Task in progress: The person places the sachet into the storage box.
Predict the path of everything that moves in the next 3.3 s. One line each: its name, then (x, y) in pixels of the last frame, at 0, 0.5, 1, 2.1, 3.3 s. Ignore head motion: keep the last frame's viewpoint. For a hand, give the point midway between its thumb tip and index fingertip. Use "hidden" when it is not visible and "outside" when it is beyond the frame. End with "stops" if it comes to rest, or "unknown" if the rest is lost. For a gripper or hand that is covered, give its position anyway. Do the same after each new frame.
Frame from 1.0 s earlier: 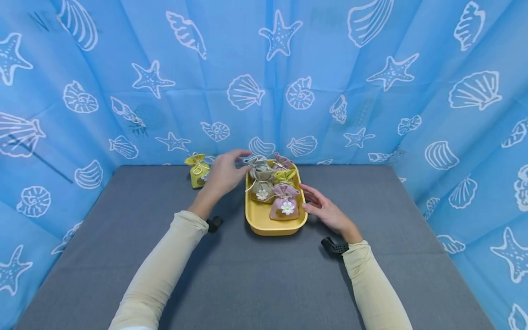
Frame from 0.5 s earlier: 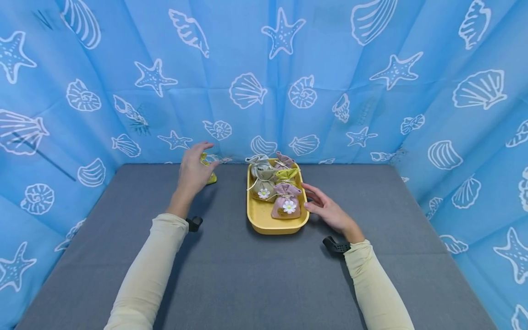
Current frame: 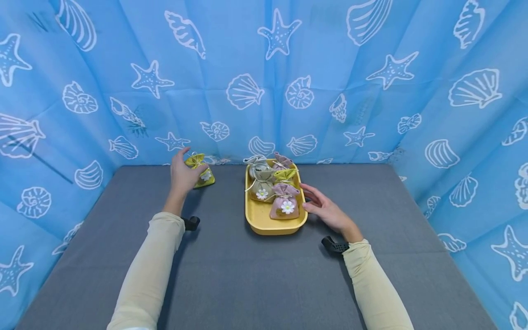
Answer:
yellow drawstring sachet with white flower: (202, 172) (202, 175) (206, 177) (249, 178) (260, 202)
left hand: (203, 156) (203, 161) (208, 163) (256, 164) (271, 194)

